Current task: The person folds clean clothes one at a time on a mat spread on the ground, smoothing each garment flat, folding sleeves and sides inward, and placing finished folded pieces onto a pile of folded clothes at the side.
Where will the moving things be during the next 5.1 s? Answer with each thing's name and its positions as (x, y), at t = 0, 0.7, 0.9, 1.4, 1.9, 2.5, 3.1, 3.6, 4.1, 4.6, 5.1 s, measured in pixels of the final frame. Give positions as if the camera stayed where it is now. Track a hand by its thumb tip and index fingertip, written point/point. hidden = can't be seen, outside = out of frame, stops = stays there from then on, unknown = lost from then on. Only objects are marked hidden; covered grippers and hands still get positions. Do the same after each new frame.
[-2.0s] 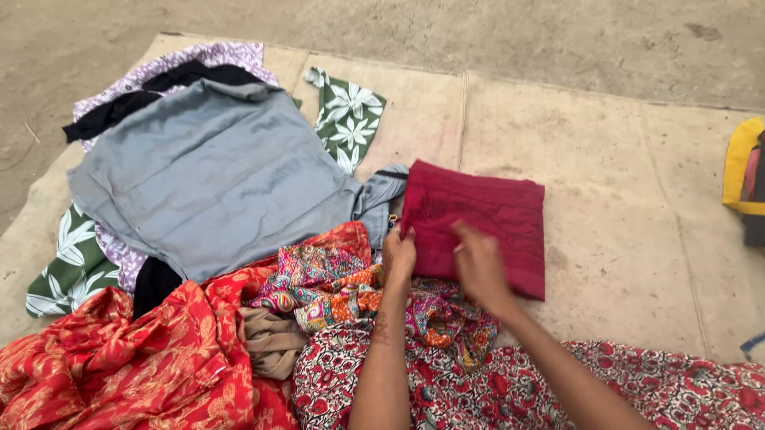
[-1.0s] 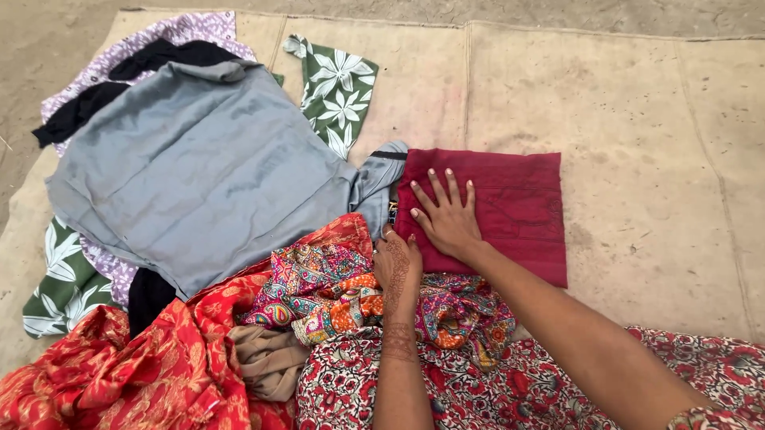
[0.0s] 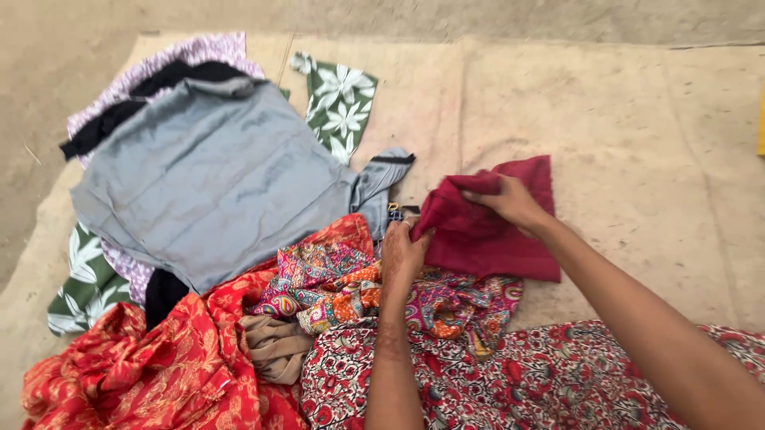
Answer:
maroon folded top: (490, 225) (639, 304) (661, 244) (583, 247) (565, 243) (567, 245) (642, 286) outside outside outside outside
left hand: (431, 232)/(418, 221) (553, 214)/(542, 190) (554, 168)/(571, 144) (501, 314)/(530, 293) (550, 296)/(523, 263) (511, 280)/(479, 268) (555, 276)/(556, 250) outside outside outside outside
right hand: (469, 197)/(467, 186) (682, 215)/(673, 195) (702, 189)/(709, 165) (626, 316)/(589, 293) (575, 287)/(580, 256) (592, 285)/(601, 258) (677, 313)/(664, 269) outside outside outside outside

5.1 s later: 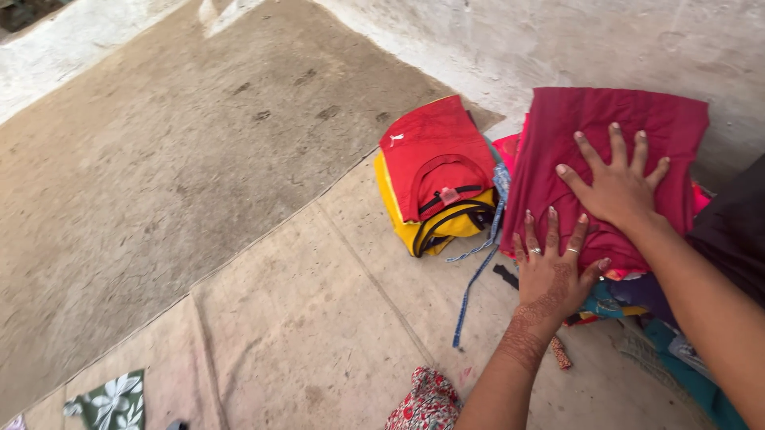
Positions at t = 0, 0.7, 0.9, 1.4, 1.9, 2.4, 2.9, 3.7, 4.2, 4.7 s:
grey short-sleeved tunic: outside outside outside outside outside outside outside (215, 425) (217, 408) (237, 371)
left hand: (609, 262)/(585, 214) (439, 312)/(410, 264) (322, 363)/(285, 327) outside outside outside outside outside (300, 419)/(276, 399) (277, 381)/(259, 367)
right hand: (558, 170)/(579, 131) (456, 214)/(472, 164) (346, 269)/(348, 222) outside outside outside (216, 412)/(202, 410) (365, 361)/(359, 346) (336, 410)/(331, 411) (358, 339)/(366, 327)

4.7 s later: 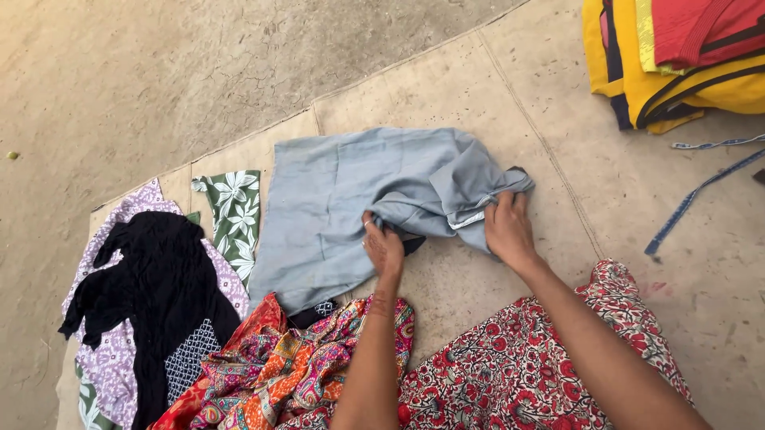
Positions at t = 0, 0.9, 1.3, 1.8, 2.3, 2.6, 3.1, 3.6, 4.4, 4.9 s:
grey short-sleeved tunic: (371, 197) (533, 193) (451, 236) (376, 234) (386, 240) (381, 251) (387, 253) (414, 254) (363, 208) (369, 258)
left hand: (386, 226)/(368, 207) (432, 255)/(421, 232) (342, 325)/(345, 293) (248, 370)/(244, 354) (231, 369)/(223, 359) (333, 360)/(304, 316) (281, 357)/(265, 356) (322, 360)/(315, 375) (104, 351)/(136, 320) outside
right hand: (490, 206)/(501, 196) (583, 192)/(585, 180) (536, 137)/(544, 117) (281, 223)/(272, 207) (399, 295)/(397, 282) (381, 352)/(374, 320) (493, 260)/(467, 240) (533, 211)/(511, 222) (507, 120)/(521, 68) (476, 37)/outside

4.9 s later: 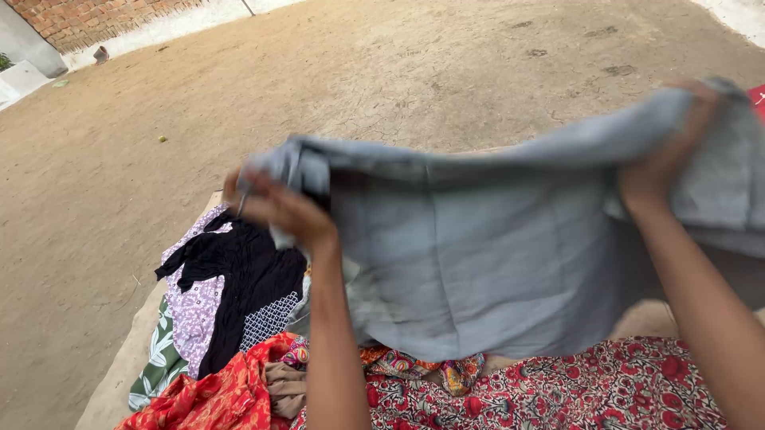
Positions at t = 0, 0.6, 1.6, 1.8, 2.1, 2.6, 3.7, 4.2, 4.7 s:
grey short-sleeved tunic: (502, 245) (520, 222) (506, 259) (505, 257) (490, 241) (482, 221) (516, 247) (512, 250) (532, 263)
left hand: (251, 172)/(239, 167) (382, 298)/(344, 296) (314, 348)/(311, 334) (315, 336)/(316, 326) (290, 300)/(290, 287) (367, 291)/(355, 279) (493, 318)/(482, 296) (495, 320)/(487, 299) (455, 315)/(444, 291)
right hand: (632, 114)/(670, 91) (532, 297)/(523, 261) (562, 325)/(558, 314) (566, 334)/(559, 321) (547, 263)/(549, 259) (499, 271)/(493, 248) (628, 261)/(656, 243) (658, 277)/(675, 272) (599, 283)/(619, 257)

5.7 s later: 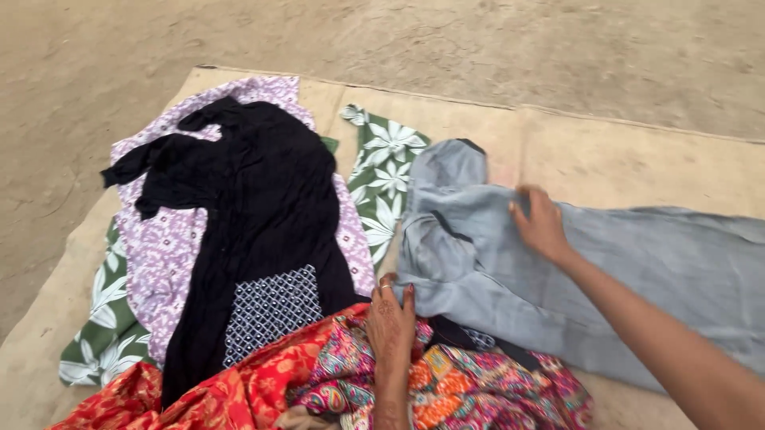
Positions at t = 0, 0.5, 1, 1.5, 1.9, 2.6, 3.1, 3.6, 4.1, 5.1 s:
grey short-sleeved tunic: (610, 281) (585, 281) (612, 294) (605, 307) (619, 330) (631, 340) (633, 345) (616, 349) (610, 352) (607, 338)
left hand: (408, 288)/(385, 276) (454, 294)/(445, 263) (437, 299)/(447, 260) (432, 311)/(443, 279) (439, 312)/(427, 276) (569, 307)/(550, 288) (563, 309)/(551, 286) (557, 310)/(550, 289) (550, 312)/(543, 299) (551, 307)/(543, 292)
right hand: (512, 205)/(522, 189) (471, 174)/(474, 162) (474, 292)/(451, 275) (596, 271)/(586, 245) (566, 296)/(564, 270) (545, 301)/(552, 270) (680, 303)/(670, 277) (740, 373)/(737, 345) outside outside

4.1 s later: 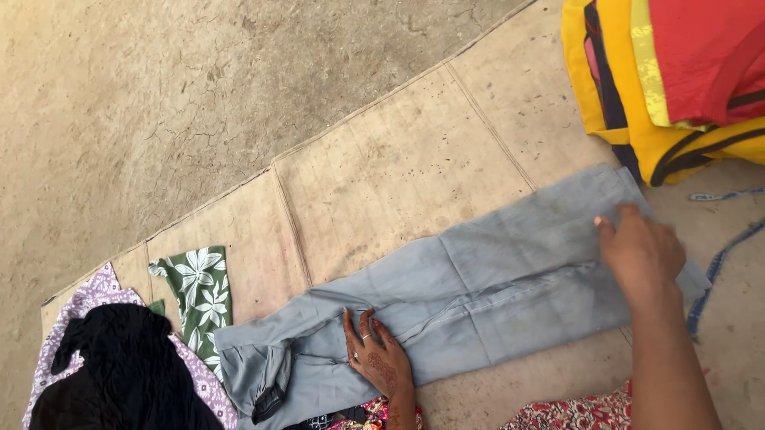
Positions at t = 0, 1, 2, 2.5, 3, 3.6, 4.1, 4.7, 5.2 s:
grey short-sleeved tunic: (466, 296) (447, 294) (373, 309) (377, 315) (365, 326) (368, 327) (437, 283) (387, 304) (376, 303)
left hand: (373, 321)/(368, 309) (374, 314)/(367, 301) (388, 321)/(361, 317) (342, 301)/(342, 304) (330, 358)/(322, 358) (351, 351)/(337, 346) (442, 308)/(398, 296) (331, 309)/(345, 310) (324, 317)/(304, 318)
right hand: (597, 220)/(618, 210) (572, 230)/(582, 213) (412, 298)/(408, 266) (437, 310)/(433, 271) (439, 314)/(436, 277) (439, 310)/(418, 271) (495, 257)/(484, 208) (358, 351)/(333, 320) (379, 320)/(377, 278)

